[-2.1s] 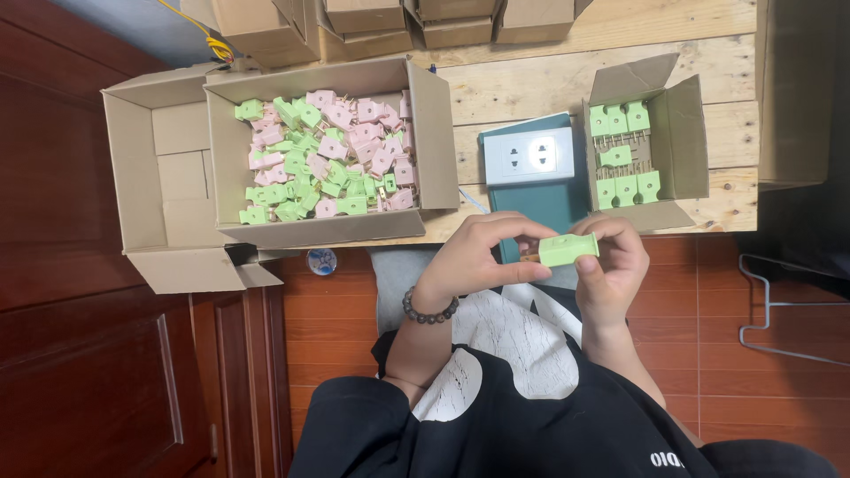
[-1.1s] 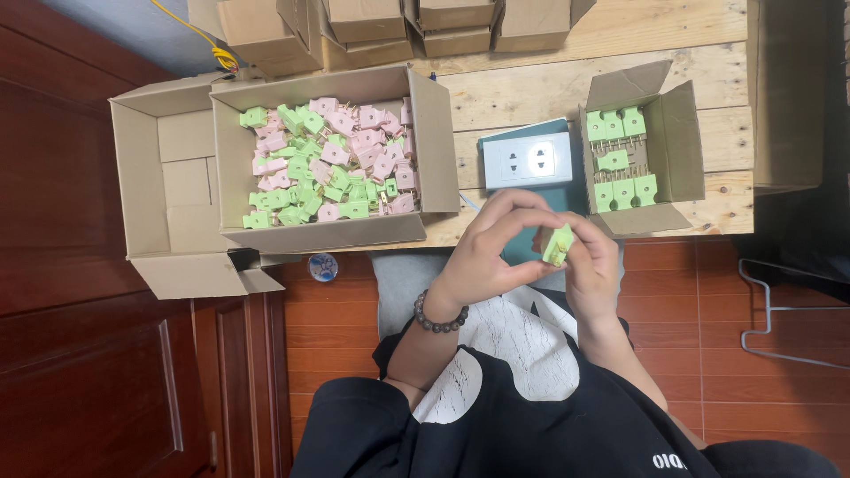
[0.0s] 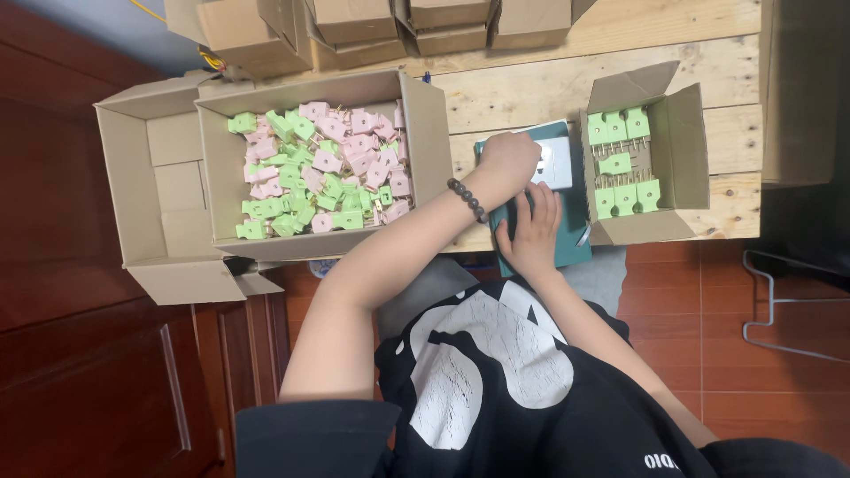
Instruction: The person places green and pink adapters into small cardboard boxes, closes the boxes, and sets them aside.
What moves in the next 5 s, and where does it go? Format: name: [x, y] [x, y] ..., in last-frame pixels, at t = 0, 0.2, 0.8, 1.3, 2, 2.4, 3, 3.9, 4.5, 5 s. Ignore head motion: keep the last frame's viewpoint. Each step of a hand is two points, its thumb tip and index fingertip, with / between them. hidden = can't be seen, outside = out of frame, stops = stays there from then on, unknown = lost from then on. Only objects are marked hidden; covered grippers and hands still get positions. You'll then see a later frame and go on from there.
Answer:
green plug adapter: [506, 176] [510, 172] [521, 160] hidden hidden hidden hidden hidden [515, 147] [513, 164]
left hand: [520, 165]/[520, 168] [515, 173]/[515, 177] [511, 172]/[525, 145] [536, 166]/[545, 166] [560, 165]/[559, 172] [541, 168]/[541, 159] [539, 159]/[551, 161] [543, 155]/[545, 163] [506, 152]/[524, 141] [518, 159]/[520, 166]

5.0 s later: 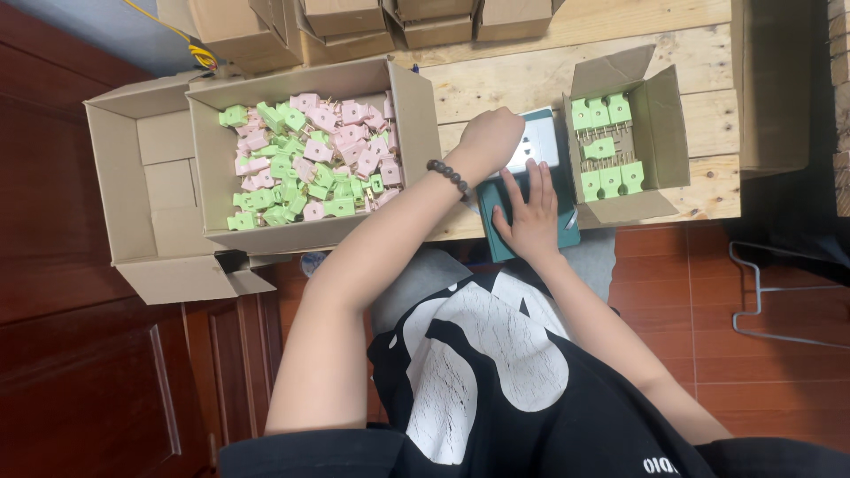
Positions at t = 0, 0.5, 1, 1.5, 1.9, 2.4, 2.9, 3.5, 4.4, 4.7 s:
green plug adapter: [502, 137] [503, 152] [504, 169] [516, 207] [616, 108] [598, 110] [581, 119] stops
green plug adapter: hidden hidden hidden hidden hidden hidden hidden hidden [488, 250] [517, 257]
left hand: [505, 140]/[508, 147] [500, 142]/[499, 137] [511, 193]/[503, 151] [512, 232]/[509, 196] [478, 233]/[478, 209] [431, 250]/[435, 233] [352, 184]/[354, 168] [311, 132]/[307, 145] [463, 272]/[461, 248] [491, 264]/[495, 238]
right hand: [496, 205]/[502, 171] [499, 205]/[503, 171] [503, 203]/[508, 169] [519, 227]/[525, 207] [610, 119]/[617, 113] [607, 112]/[611, 113] [541, 170]/[543, 190] [489, 234]/[479, 233] [511, 272]/[527, 210] [528, 273]/[547, 235]

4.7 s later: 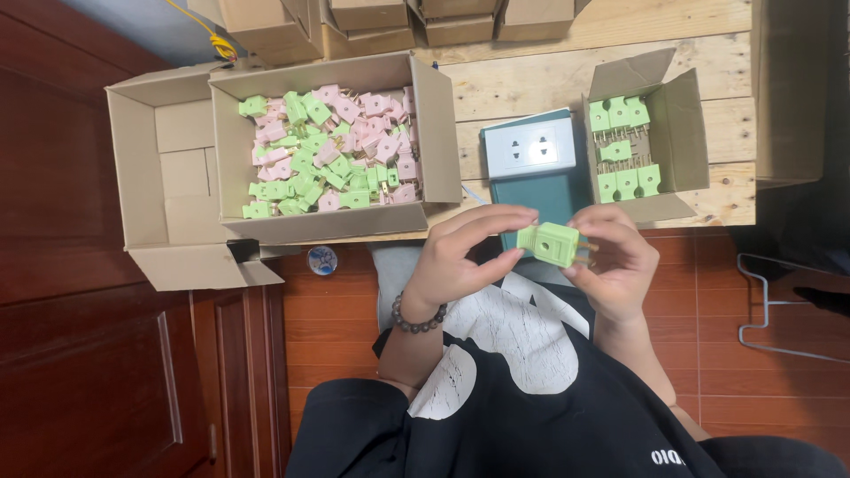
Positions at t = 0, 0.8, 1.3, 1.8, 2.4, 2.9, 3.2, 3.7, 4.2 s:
green plug adapter: [550, 243] [547, 243] [553, 247] [550, 250] [561, 254] [544, 238] [548, 242] [541, 224] [535, 229]
left hand: [526, 248]/[533, 220] [523, 255]/[526, 227] [533, 257]/[533, 237] [530, 254]/[536, 230] [552, 254]/[562, 230] [541, 246]/[547, 216] [546, 265]/[532, 219] [538, 247]/[528, 208] [527, 240]/[528, 205]
right hand: [557, 262]/[578, 224] [563, 254]/[573, 222] [578, 254]/[562, 243] [557, 269]/[575, 234] [538, 260]/[546, 218] [564, 246]/[569, 212] [568, 255]/[566, 225] [564, 230]/[560, 201] [561, 246]/[559, 210]

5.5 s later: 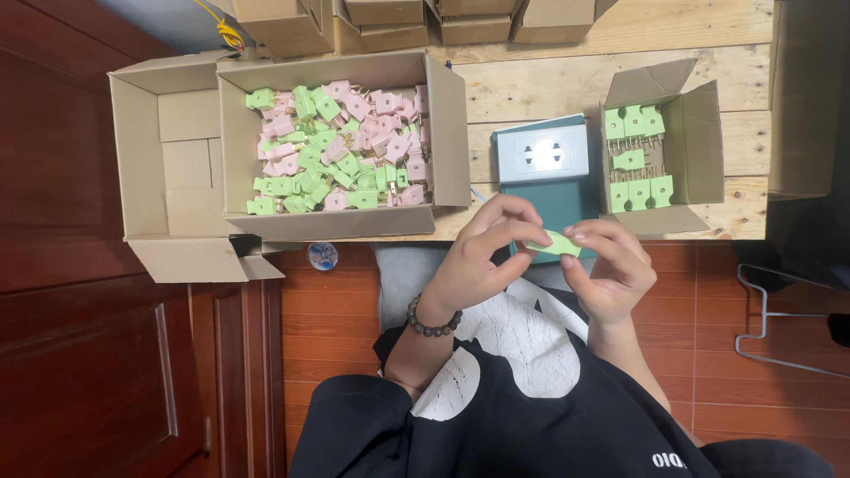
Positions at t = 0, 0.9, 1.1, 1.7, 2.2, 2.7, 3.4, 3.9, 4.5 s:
green plug adapter: [554, 243] [519, 156] [526, 153] [546, 142] [564, 132] hidden hidden [564, 128] hidden
left hand: [533, 244]/[552, 239] [521, 170]/[518, 146] [521, 165]/[518, 161] [536, 152]/[537, 159] [557, 134]/[577, 128] [569, 149]/[571, 153] [563, 151]/[564, 151] [559, 138]/[573, 130] [577, 143]/[582, 144]
right hand: [561, 252]/[573, 235] [522, 209]/[533, 176] [524, 204]/[537, 170] [523, 210]/[543, 173] [525, 211]/[545, 171] [525, 209]/[545, 176] [525, 210]/[546, 182] [525, 213]/[544, 174] [523, 209]/[541, 181]

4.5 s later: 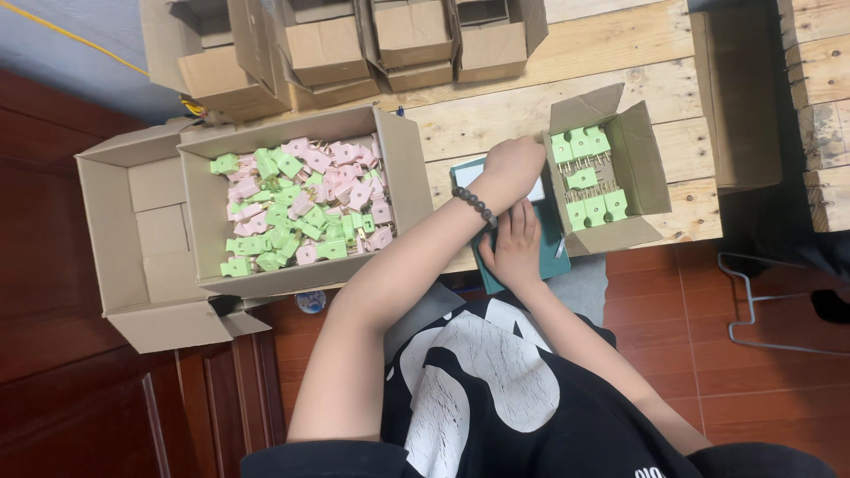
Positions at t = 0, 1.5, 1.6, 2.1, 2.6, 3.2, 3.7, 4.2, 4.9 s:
green plug adapter: hidden hidden hidden [492, 177] [481, 239] [532, 221] [596, 136] [593, 137] [585, 152]
left hand: [527, 168]/[532, 169] [488, 187]/[490, 187] [490, 188]/[494, 189] [504, 190]/[485, 153] [487, 252]/[474, 218] [486, 258]/[485, 240] [473, 272]/[475, 260] [474, 276]/[478, 264] [290, 209]/[290, 196]
right hand: [488, 235]/[500, 207] [485, 234]/[496, 198] [485, 235]/[497, 201] [482, 238]/[494, 199] [494, 258]/[501, 225] [532, 238]/[546, 212] [602, 147]/[603, 147] [599, 165]/[594, 156] [513, 301]/[505, 293]

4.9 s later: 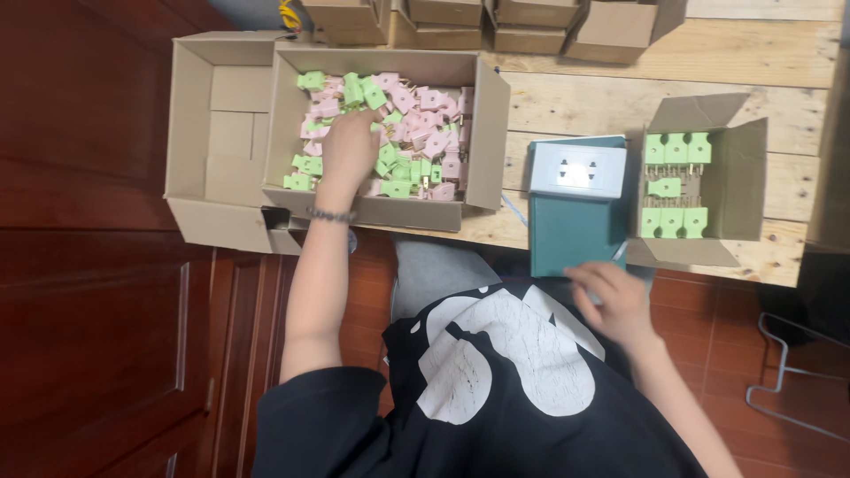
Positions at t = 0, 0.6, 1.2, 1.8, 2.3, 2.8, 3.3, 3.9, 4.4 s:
left hand: [376, 135]/[380, 122] [366, 116]/[373, 117] [371, 119]/[371, 102] [575, 292]/[586, 274] [580, 270]/[595, 244] [582, 273]/[588, 243] [591, 291]/[606, 247] [609, 305]/[614, 255] [601, 303]/[601, 243]
right hand: [573, 285]/[568, 275] [557, 287]/[549, 280] [559, 289]/[552, 283] [591, 290]/[613, 245] [608, 278]/[629, 246] [605, 283]/[623, 242] [607, 293]/[623, 252] [599, 289]/[585, 242] [614, 288]/[627, 255]

